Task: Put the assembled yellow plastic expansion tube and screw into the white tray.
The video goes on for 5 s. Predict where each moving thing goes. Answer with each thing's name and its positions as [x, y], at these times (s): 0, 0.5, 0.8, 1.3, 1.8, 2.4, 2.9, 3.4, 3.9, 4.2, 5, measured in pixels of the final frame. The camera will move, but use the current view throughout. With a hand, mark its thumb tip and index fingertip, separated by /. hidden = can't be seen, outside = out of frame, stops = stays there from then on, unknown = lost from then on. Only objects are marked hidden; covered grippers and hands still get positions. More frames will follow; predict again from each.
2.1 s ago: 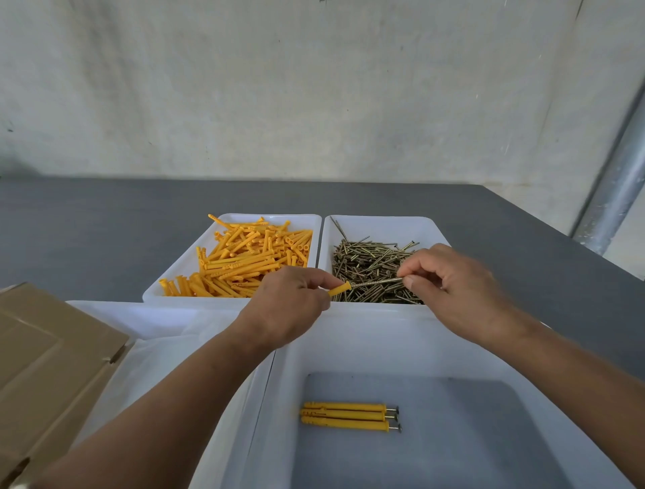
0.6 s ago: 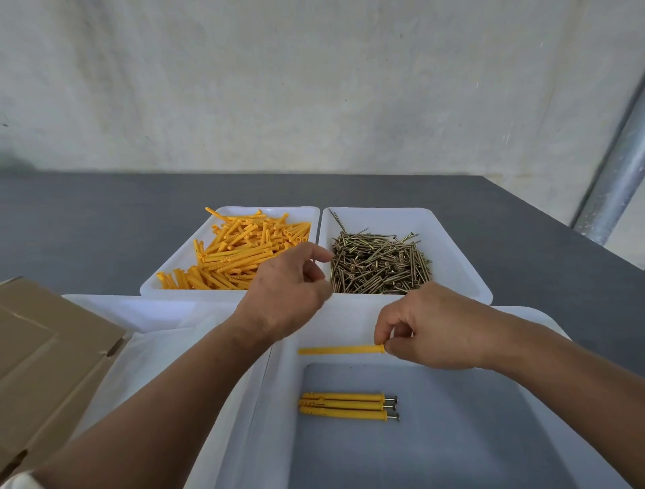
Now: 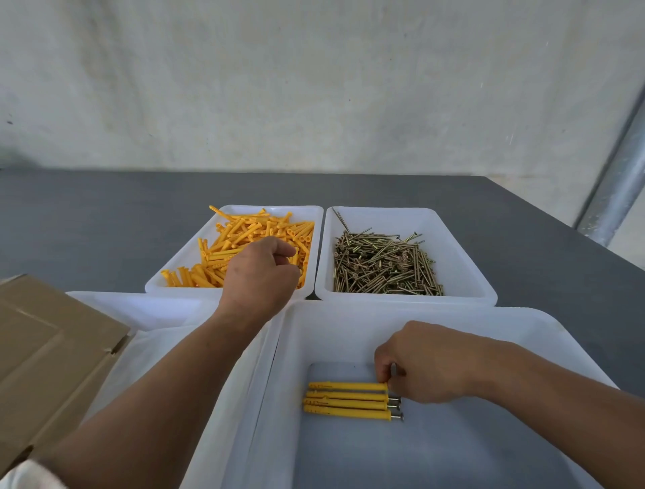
left hand: [284, 269]/[295, 249] [268, 272]/[281, 251] [305, 250]/[299, 250] [332, 279]/[341, 260] [330, 276]/[338, 265] [329, 274]/[337, 267] [328, 275]/[338, 265] [330, 276]/[339, 264] [330, 274]/[337, 264] [328, 275]/[338, 259] [260, 231]/[242, 223]
right hand: [386, 376]/[374, 377] [371, 303]/[364, 311] [389, 239]/[383, 247] [355, 241]/[370, 232] [375, 251]/[371, 248] [378, 270]/[369, 264] [403, 302]/[382, 300] [337, 258]/[340, 258] [347, 270]/[348, 268] [358, 268]/[345, 261] [407, 266]/[399, 265]

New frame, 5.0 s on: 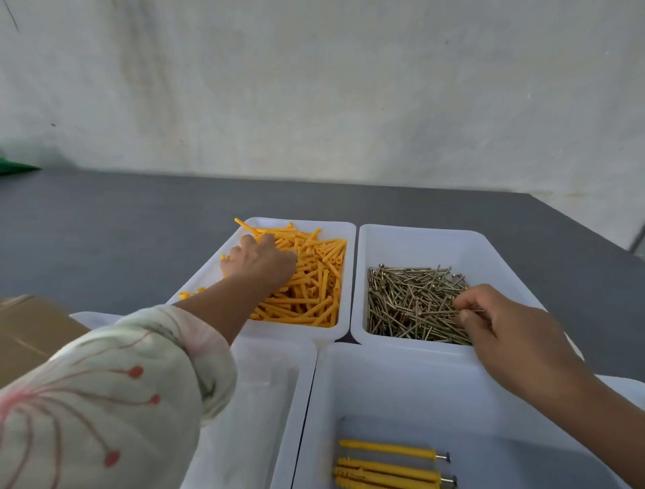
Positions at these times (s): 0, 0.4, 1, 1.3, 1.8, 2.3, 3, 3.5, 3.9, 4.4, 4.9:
yellow plastic expansion tube: hidden hidden hidden hidden [326, 248] [379, 296] [396, 322] [408, 318] [413, 335] [410, 334] [421, 365]
long metal screw: hidden hidden hidden hidden [447, 302] [428, 311] [418, 345] [464, 343] [469, 303] [451, 312] hidden
left hand: [288, 250]/[268, 240] [308, 258]/[297, 243] [312, 295]/[313, 298] [316, 301]/[314, 299] [326, 252]/[326, 254] [399, 312]/[402, 318] [411, 342]/[413, 357] [417, 316]/[424, 326] [410, 334]/[434, 342] [410, 335]/[429, 342] [422, 368]/[425, 352]
right hand: [462, 307]/[452, 304] [461, 313]/[451, 316] [465, 315]/[447, 315] [470, 316]/[453, 318] [471, 302]/[464, 302] [455, 317]/[444, 309] [421, 351]/[413, 348] [450, 324]/[438, 285] [494, 284]/[504, 271] [473, 297]/[474, 299] [442, 363]/[434, 364]

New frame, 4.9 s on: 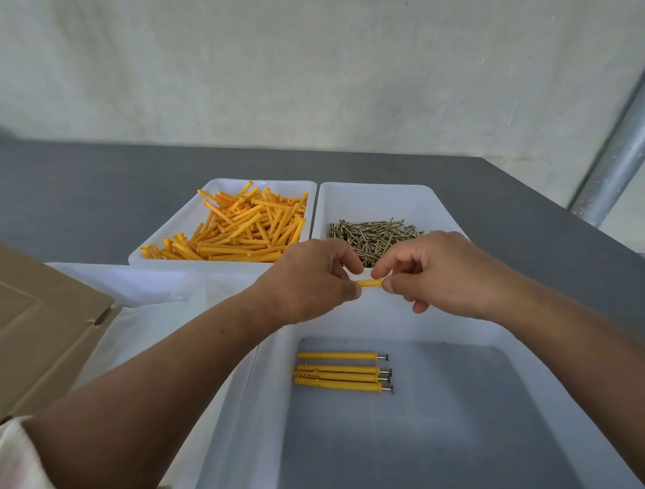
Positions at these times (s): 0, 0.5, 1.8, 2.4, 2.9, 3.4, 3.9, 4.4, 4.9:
yellow plastic expansion tube: [363, 283] [337, 342] [336, 381] stops
yellow plastic expansion tube: hidden hidden hidden hidden hidden hidden [315, 243] [338, 269] [359, 299]
long metal screw: hidden hidden hidden hidden hidden hidden hidden [426, 219] [385, 241]
left hand: [363, 284]/[365, 271] [309, 236]/[315, 228] [273, 246]/[283, 243] [284, 243]/[265, 266] [287, 241]/[267, 269] [273, 226]/[277, 218] [311, 226]/[305, 215] [343, 253]/[340, 227] [369, 275]/[369, 264]
right hand: [378, 278]/[370, 277] [379, 324]/[366, 336] [385, 364]/[370, 377] [423, 235]/[412, 250] [430, 247]/[409, 252] [437, 252]/[416, 261] [447, 251]/[432, 254] [437, 206]/[433, 198] [406, 213]/[412, 196]

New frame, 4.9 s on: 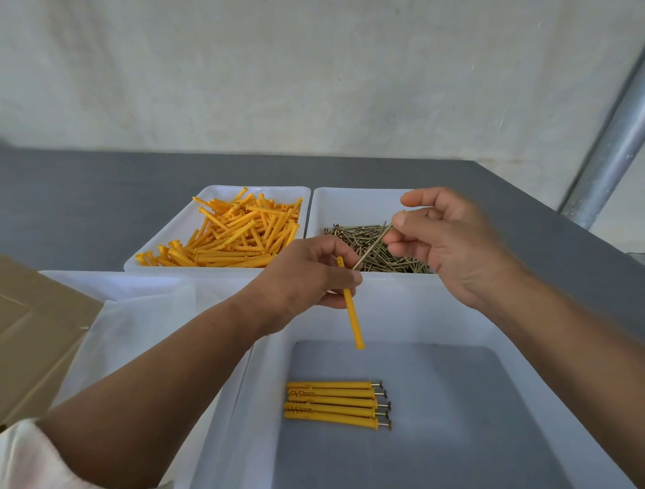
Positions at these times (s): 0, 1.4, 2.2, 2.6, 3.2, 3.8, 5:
yellow plastic expansion tube: [350, 302] [323, 261] [338, 307] [339, 367] [336, 371] stops
long metal screw: [375, 245] [381, 318] [389, 341] [387, 355] [384, 375] stops
left hand: [359, 279]/[359, 268] [319, 235]/[301, 227] [319, 228]/[302, 231] [283, 230]/[276, 233] [289, 242]/[269, 266] [294, 249]/[259, 278] [295, 251]/[258, 266]
right hand: [394, 217]/[400, 201] [362, 307]/[355, 319] [371, 334]/[370, 341] [373, 368]/[374, 369] [366, 299]/[371, 311] [397, 251]/[422, 286] [390, 246]/[404, 271]

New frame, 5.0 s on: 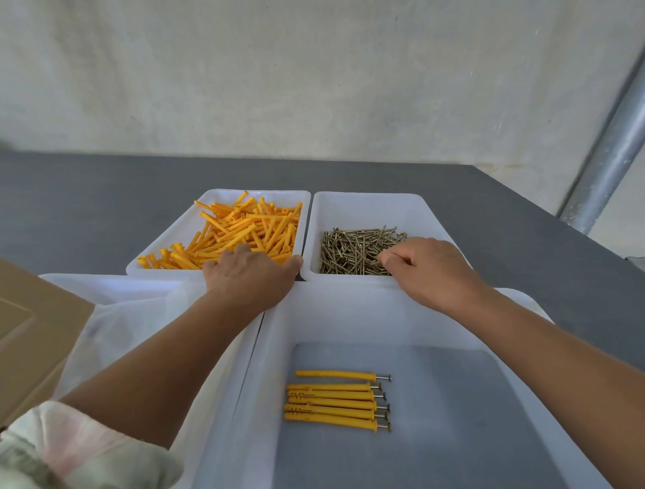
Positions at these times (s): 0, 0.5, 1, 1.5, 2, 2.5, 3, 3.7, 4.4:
yellow plastic expansion tube: hidden hidden [326, 246] [321, 247] [344, 261] [350, 263] [342, 248] [340, 260] [338, 293]
long metal screw: hidden hidden hidden [370, 250] [376, 239] [387, 240] [404, 227] [393, 254] hidden
left hand: [296, 254]/[258, 270] [298, 247]/[269, 250] [328, 255]/[344, 250] [338, 257]/[341, 250] [356, 263]/[356, 273] [361, 270]/[363, 273] [318, 252]/[345, 249] [315, 255]/[346, 259] [320, 249]/[342, 239]
right hand: [390, 251]/[404, 275] [394, 249]/[387, 263] [387, 247]/[405, 282] [399, 237]/[385, 234] [391, 231]/[392, 206] [375, 239]/[371, 247] [408, 227]/[388, 227] [392, 247]/[372, 241] [367, 289]/[361, 293]

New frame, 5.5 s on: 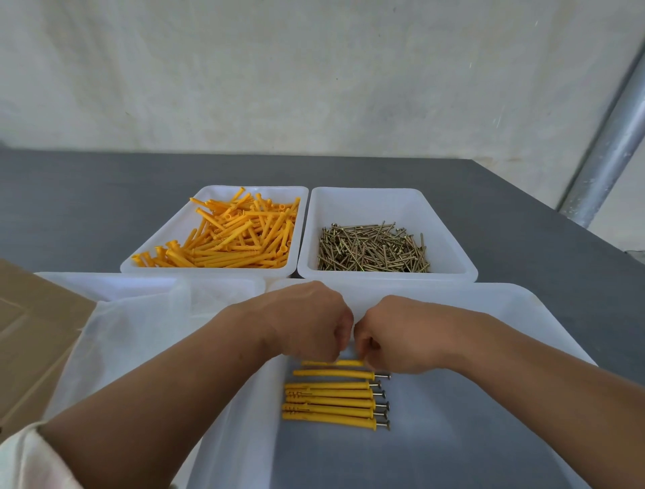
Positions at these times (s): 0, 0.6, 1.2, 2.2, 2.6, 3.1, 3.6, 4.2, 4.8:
yellow plastic expansion tube: [329, 393] [329, 393] [329, 399] [329, 410] stops
long metal screw: [378, 394] [378, 394] [379, 401] [381, 414] stops
yellow plastic expansion tube: [328, 385] [328, 385] [328, 391] [327, 403] stops
long metal screw: [374, 385] [374, 385] [376, 393] [378, 404] stops
yellow plastic expansion tube: [334, 373] [334, 373] [329, 384] [329, 394] stops
long metal screw: [382, 376] [380, 380] [379, 384] [380, 395] stops
yellow plastic expansion tube: [333, 363] [339, 365] [329, 376] [327, 387] stops
long metal screw: hidden hidden hidden hidden hidden hidden hidden [376, 258] [376, 245]
yellow tube with screw inserted: [333, 401] [333, 401] [333, 407] [334, 419] stops
yellow tube with screw inserted: [331, 410] [331, 410] [331, 416] [331, 429] stops
yellow tube with screw inserted: [333, 419] [333, 419] [333, 426] [332, 442] stops
left hand: [333, 342]/[346, 344] [326, 368]/[346, 352] [325, 367]/[337, 362] [328, 249]/[334, 257] [267, 245]/[265, 258] [271, 255]/[258, 268] [270, 254]/[252, 274] [259, 248]/[270, 249] [281, 192]/[274, 187]
right hand: [368, 348]/[363, 357] [376, 367]/[362, 359] [381, 364]/[358, 369] [368, 261]/[373, 275] [361, 260]/[361, 276] [361, 258]/[392, 292] [400, 254]/[384, 272] [398, 245]/[377, 245] [394, 240]/[375, 238]

